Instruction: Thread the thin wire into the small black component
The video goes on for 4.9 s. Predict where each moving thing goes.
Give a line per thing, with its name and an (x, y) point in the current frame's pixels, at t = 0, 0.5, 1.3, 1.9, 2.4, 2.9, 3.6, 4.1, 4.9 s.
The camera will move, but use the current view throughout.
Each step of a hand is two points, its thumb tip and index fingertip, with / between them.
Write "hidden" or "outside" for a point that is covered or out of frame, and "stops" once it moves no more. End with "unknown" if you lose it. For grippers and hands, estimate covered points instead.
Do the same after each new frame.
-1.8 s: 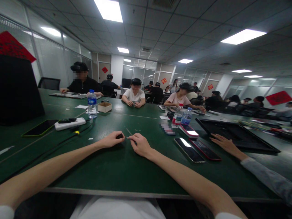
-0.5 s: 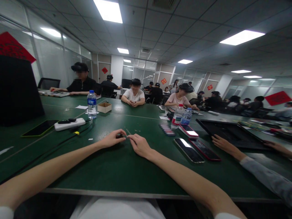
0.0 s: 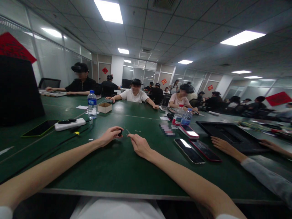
left hand: (121, 131)/(123, 130) (123, 135)/(122, 131) (124, 138)/(122, 133) (125, 140)/(127, 135) (125, 141)/(127, 137) stops
right hand: (132, 140)/(128, 136) (132, 139)/(129, 136) (133, 140)/(131, 136) (132, 141)/(130, 138) (132, 140)/(131, 140) (132, 141)/(131, 140) (132, 141)/(131, 141) stops

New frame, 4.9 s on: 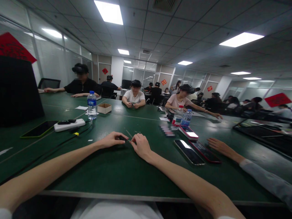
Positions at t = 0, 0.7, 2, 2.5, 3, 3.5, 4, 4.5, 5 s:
small black component: (122, 138) (121, 138) (123, 143) (131, 156) (131, 158) (131, 158) (131, 158) (129, 155) (127, 151)
thin screwdriver with dark handle: (133, 142) (132, 141) (136, 135) (146, 140) (145, 145) (144, 144) (144, 145) (142, 145) (141, 140)
left hand: (125, 142)/(128, 139) (125, 142)/(127, 140) (126, 148)/(127, 144) (135, 162)/(134, 155) (135, 163)/(135, 159) (136, 164)/(135, 159) (134, 164)/(135, 159) (132, 160)/(133, 157) (130, 156)/(131, 152)
right hand: (132, 142)/(133, 142) (130, 143)/(131, 140) (135, 137)/(137, 129) (145, 127)/(146, 127) (146, 130)/(147, 140) (146, 129)/(148, 139) (145, 131)/(144, 139) (139, 137)/(141, 141) (141, 132)/(141, 137)

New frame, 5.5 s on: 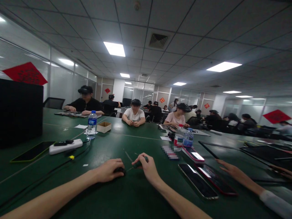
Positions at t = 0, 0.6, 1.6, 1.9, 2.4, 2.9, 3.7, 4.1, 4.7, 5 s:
thin screwdriver with dark handle: (138, 165) (137, 166) (136, 171) (136, 171) (134, 172) (132, 171) (135, 172) (134, 173) stops
right hand: (139, 155)/(137, 160) (139, 163)/(137, 163) (135, 171)/(138, 172) (135, 170)/(139, 173) (132, 170)/(138, 173) (128, 172)/(133, 175) (132, 173)/(138, 172) (131, 173)/(138, 173) (130, 173)/(137, 174) (127, 172)/(132, 173)

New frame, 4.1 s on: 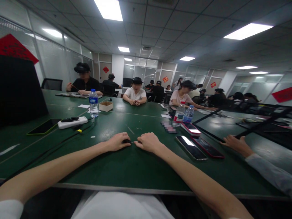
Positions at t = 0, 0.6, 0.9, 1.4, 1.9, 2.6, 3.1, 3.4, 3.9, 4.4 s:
left hand: (130, 144)/(130, 142) (130, 144)/(130, 142) (129, 144)/(129, 142) (128, 141)/(132, 134) (126, 142)/(129, 138) (128, 142)/(129, 139) (127, 140)/(128, 137) stops

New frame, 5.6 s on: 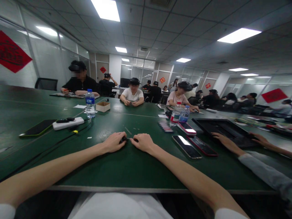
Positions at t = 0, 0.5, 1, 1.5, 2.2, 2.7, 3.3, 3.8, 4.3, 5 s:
thin screwdriver with dark handle: (134, 139) (134, 139) (134, 140) (130, 144) (132, 141) (131, 142) (132, 141) stops
right hand: (131, 139)/(135, 141) (130, 139)/(135, 141) (131, 139)/(135, 141) (127, 145)/(129, 144) (129, 141)/(133, 142) (127, 143)/(131, 143) (130, 141)/(134, 142) stops

